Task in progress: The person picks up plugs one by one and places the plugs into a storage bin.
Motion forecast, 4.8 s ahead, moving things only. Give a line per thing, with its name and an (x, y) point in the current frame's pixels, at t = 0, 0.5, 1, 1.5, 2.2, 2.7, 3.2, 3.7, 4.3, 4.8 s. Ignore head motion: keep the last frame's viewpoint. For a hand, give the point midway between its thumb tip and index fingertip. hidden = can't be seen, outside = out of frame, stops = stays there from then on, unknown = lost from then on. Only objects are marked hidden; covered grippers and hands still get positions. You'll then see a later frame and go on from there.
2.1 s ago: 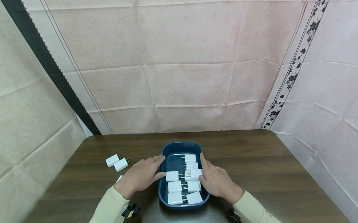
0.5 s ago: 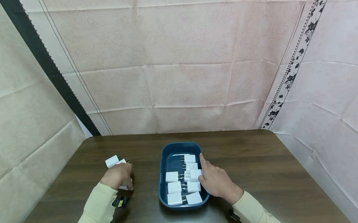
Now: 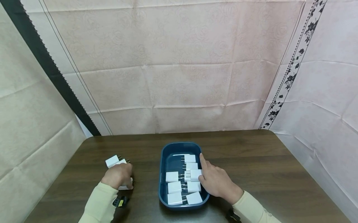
white plug adapter: (125, 186) (127, 185) (128, 184) (132, 180) (137, 174) (141, 170) (144, 168) (150, 166) (155, 166) (157, 166)
left hand: (129, 186) (130, 185) (130, 184) (132, 181) (137, 177) (141, 172) (145, 169) (151, 167) (157, 166) (159, 166)

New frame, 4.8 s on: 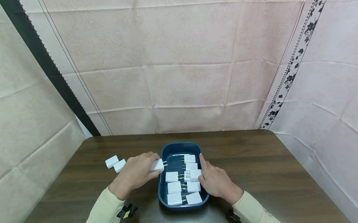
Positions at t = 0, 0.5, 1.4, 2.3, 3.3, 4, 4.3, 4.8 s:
white plug adapter: (157, 165) (162, 168) (167, 171) (169, 173) (170, 167) (170, 164) stops
left hand: (159, 166) (164, 168) (170, 172) (171, 174) (170, 168) (170, 165) stops

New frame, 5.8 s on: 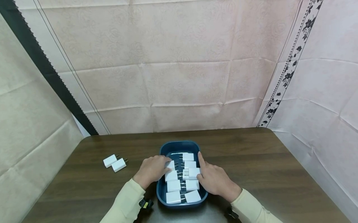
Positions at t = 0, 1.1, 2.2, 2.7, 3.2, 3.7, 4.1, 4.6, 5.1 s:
left hand: (169, 166) (168, 167) (168, 167) (167, 170) (163, 162) (155, 157) (146, 156) (138, 157) (132, 160)

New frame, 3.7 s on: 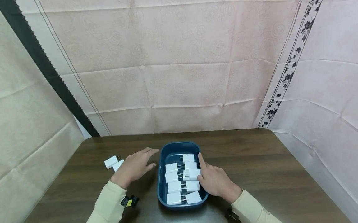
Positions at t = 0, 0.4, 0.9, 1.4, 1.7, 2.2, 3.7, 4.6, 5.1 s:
white plug adapter: (118, 165) hidden hidden hidden hidden hidden (125, 166) (129, 162) (133, 159)
left hand: (156, 158) (147, 157) (139, 158) (133, 161) (131, 162) (129, 163) (124, 166) (129, 163) (134, 158)

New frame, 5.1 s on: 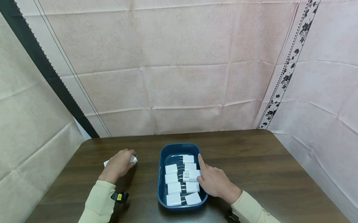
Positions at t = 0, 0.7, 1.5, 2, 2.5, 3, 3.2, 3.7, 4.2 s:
white plug adapter: (133, 160) (143, 158) (153, 160) (159, 163) (165, 165) (169, 168) (169, 168) (170, 167) (170, 164)
left hand: (134, 159) (144, 158) (154, 161) (160, 163) (167, 165) (171, 168) (171, 168) (172, 167) (171, 163)

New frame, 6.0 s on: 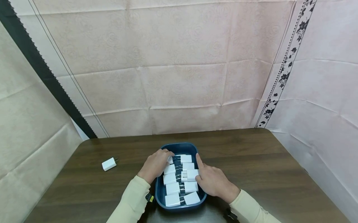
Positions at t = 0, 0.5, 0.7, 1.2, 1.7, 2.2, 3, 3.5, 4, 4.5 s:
left hand: (170, 159) (170, 159) (170, 160) (171, 161) (171, 162) (171, 162) (170, 166) (161, 156) (144, 150) (127, 153)

